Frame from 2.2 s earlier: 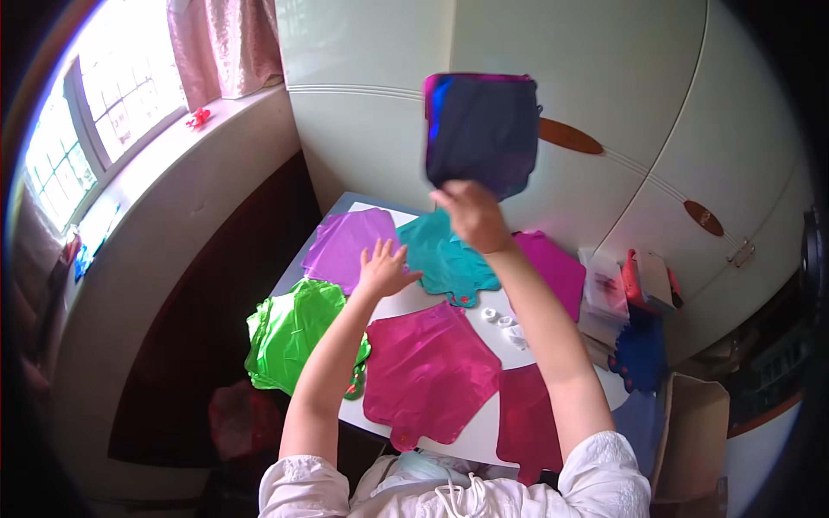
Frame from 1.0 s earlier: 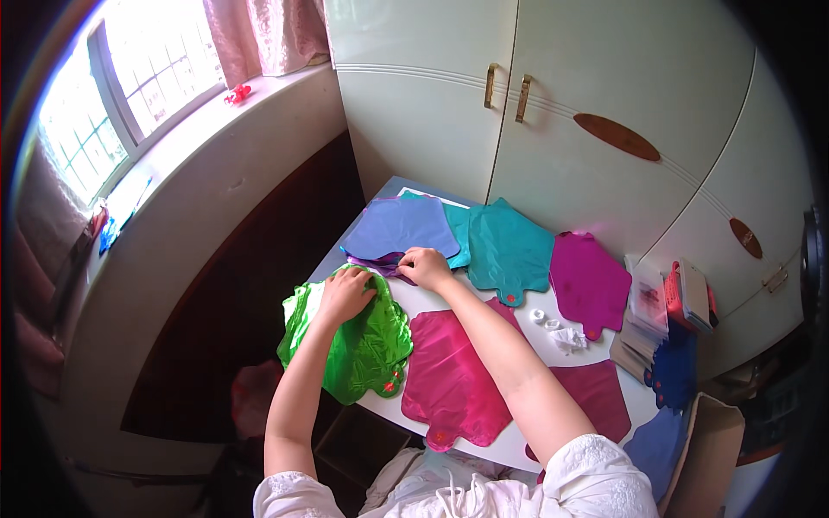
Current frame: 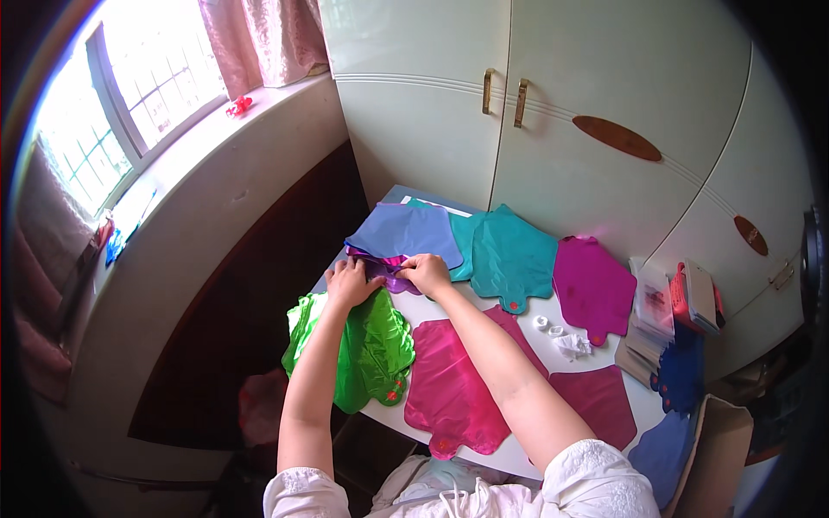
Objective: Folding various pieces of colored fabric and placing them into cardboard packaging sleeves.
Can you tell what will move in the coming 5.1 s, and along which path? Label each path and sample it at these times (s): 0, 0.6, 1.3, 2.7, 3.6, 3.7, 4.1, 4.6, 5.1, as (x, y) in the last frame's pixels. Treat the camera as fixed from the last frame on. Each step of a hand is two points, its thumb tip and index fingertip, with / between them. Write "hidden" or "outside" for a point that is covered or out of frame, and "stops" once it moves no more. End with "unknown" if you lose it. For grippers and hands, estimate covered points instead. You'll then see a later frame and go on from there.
stack of foil balloons with slate-blue top and pink underside: (405, 237) (407, 235) (498, 156) (349, 339) (356, 325) (360, 321) (544, 233) (552, 413) (579, 443)
light purple foil balloon: (392, 280) (403, 272) (487, 160) hidden hidden hidden hidden (600, 500) (652, 416)
shiny green foil balloon: (355, 348) (355, 348) (355, 348) (334, 414) (334, 375) (340, 343) (525, 223) hidden hidden
left hand: (381, 280)/(361, 265) (387, 273)/(380, 267) (394, 278)/(377, 250) (307, 393)/(302, 387) (336, 384)/(306, 366) (339, 382)/(307, 363) (362, 378)/(336, 349) (509, 444)/(513, 427) (521, 472)/(536, 456)
right hand: (398, 273)/(402, 266) (399, 269)/(404, 265) (520, 151)/(523, 149) (357, 391)/(354, 384) (359, 361)/(359, 355) (373, 330)/(372, 325) (571, 261)/(572, 252) (505, 493)/(506, 479) (646, 454)/(642, 427)

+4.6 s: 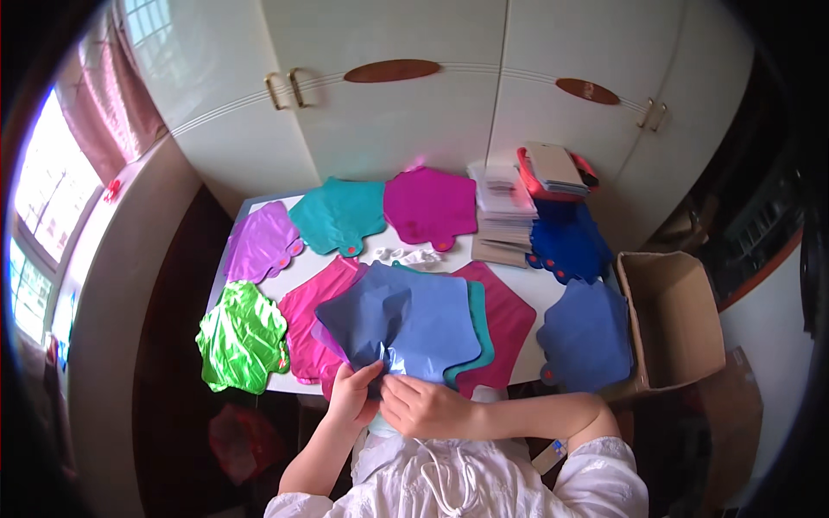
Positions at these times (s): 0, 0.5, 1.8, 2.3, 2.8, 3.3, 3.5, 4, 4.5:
stack of foil balloons with slate-blue top and pink underside: (404, 321) (460, 342) (467, 333) (455, 350) (467, 340) (469, 338) (470, 346) (469, 334) (470, 334)
light purple foil balloon: (329, 342) (435, 274) (447, 273) (438, 290) (453, 277) (407, 332) stops
shiny green foil balloon: hidden hidden (421, 285) (400, 310) (399, 354) (404, 368) (404, 370) (407, 374) (409, 378)
left hand: (380, 364)/(379, 348) (413, 389)/(421, 369) (422, 425)/(429, 419) (448, 401)/(471, 405) (445, 411)/(463, 406) (452, 421)/(467, 410) (448, 415)/(462, 408) (454, 410)/(464, 407) (451, 409)/(460, 407)
right hand: (399, 413)/(388, 397) (547, 328)/(538, 307) (518, 315)/(524, 291) (483, 317)/(487, 292) (472, 421)/(464, 404) (487, 403)/(481, 396) (482, 418)/(476, 410) (488, 403)/(482, 395) (480, 407)/(475, 399)

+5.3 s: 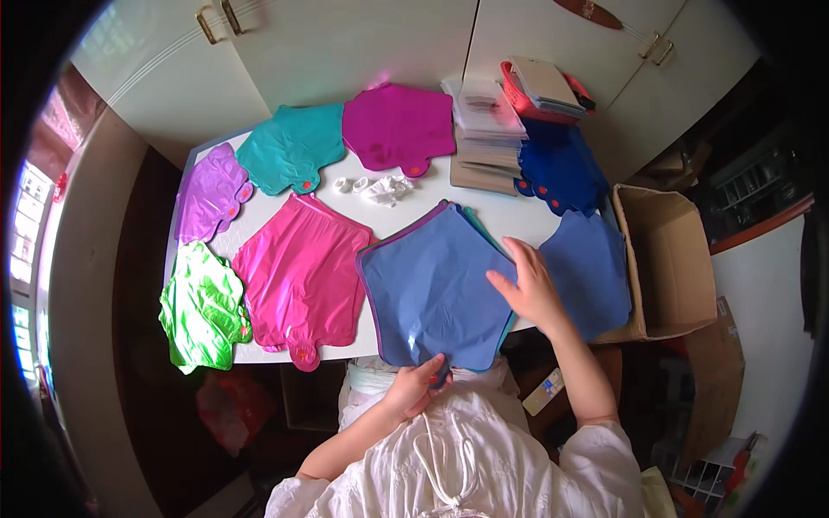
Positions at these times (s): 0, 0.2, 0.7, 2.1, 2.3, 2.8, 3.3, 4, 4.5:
stack of foil balloons with slate-blue top and pink underside: (438, 290) (447, 297) (434, 302) (457, 295) (451, 296) (457, 299) (455, 295) (449, 280) (456, 268)
left hand: (439, 355)/(447, 360) (444, 363)/(453, 366) (440, 357)/(451, 360) (445, 355)/(452, 356) (435, 351)/(450, 356) (433, 341)/(464, 365) (423, 330)/(463, 356) (454, 334)/(465, 350) (457, 325)/(470, 340)
right hand: (490, 274)/(506, 239) (476, 244)/(481, 224) (378, 199)/(379, 189) (431, 199)/(437, 211) (446, 205)/(464, 219) (454, 210)/(475, 220) (454, 209)/(461, 212) (446, 207)/(450, 193) (439, 267)/(442, 245)

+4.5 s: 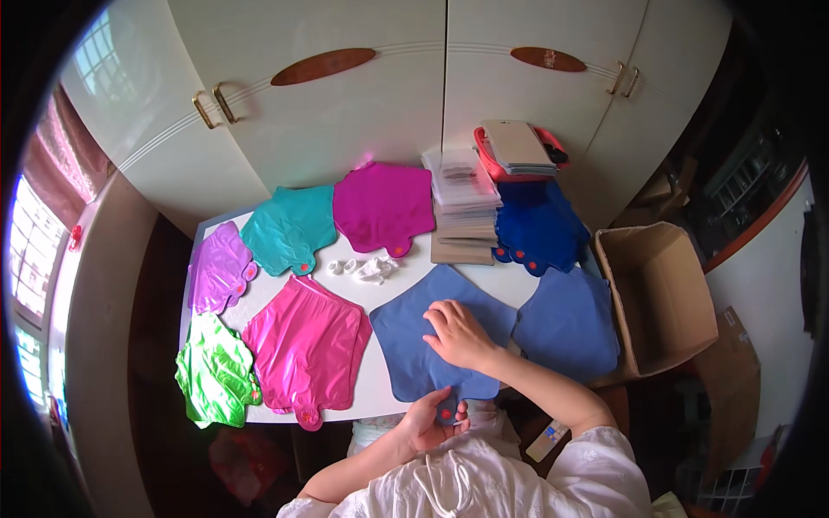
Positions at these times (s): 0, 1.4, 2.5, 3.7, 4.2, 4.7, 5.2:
stack of foil balloons with slate-blue top and pink underside: (443, 337) (448, 341) (455, 344) stops
left hand: (447, 387)/(459, 400) (406, 349)/(397, 347) (425, 336)/(417, 336) (419, 336)/(423, 313) (424, 347)/(425, 309) (424, 349)/(425, 309) (419, 331)/(419, 293)
right hand: (427, 337)/(428, 316) (424, 336)/(418, 305) (427, 338)/(418, 305) (443, 313)/(447, 311) (446, 313)/(451, 313) (443, 318)/(449, 300) (432, 372)/(439, 321)

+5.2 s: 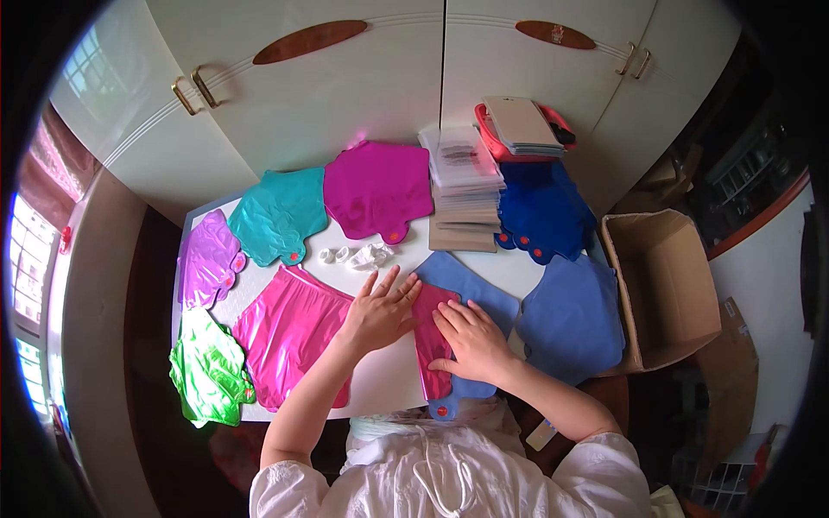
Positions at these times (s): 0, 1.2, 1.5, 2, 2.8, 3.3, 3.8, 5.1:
stack of foil balloons with slate-blue top and pink underside: (461, 333) (457, 331) (457, 331) (450, 327) (449, 325) (453, 325) (453, 325) (438, 323)
left hand: (418, 321)/(417, 281) (432, 394)/(420, 316) (426, 356)/(409, 282) (416, 330)/(397, 268) (430, 378)/(420, 318) (432, 387)/(441, 324) (442, 375)/(449, 313) (416, 302)/(410, 299)
right hand: (431, 366)/(438, 311) (438, 394)/(440, 314) (437, 393)/(439, 311) unknown

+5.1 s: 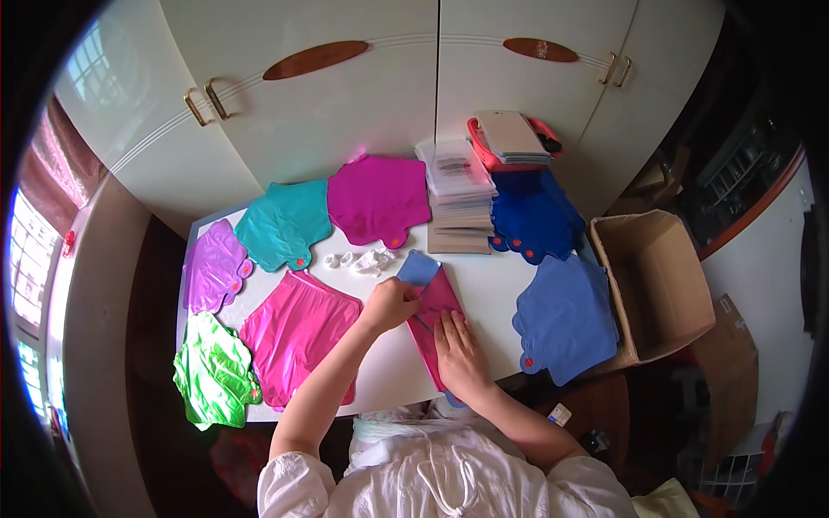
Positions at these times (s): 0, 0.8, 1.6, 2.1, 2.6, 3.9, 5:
left hand: (417, 305)/(411, 302) (412, 311)/(407, 308) (432, 306)/(445, 286) (437, 301)/(435, 263) (438, 301)/(436, 263) (438, 300)/(434, 260) (422, 334)/(402, 331)
right hand: (443, 348)/(440, 322) (444, 353)/(437, 325) (443, 356)/(436, 326) (443, 370)/(437, 345) (449, 290)/(465, 284) (448, 350)/(451, 346) (444, 355)/(439, 348)

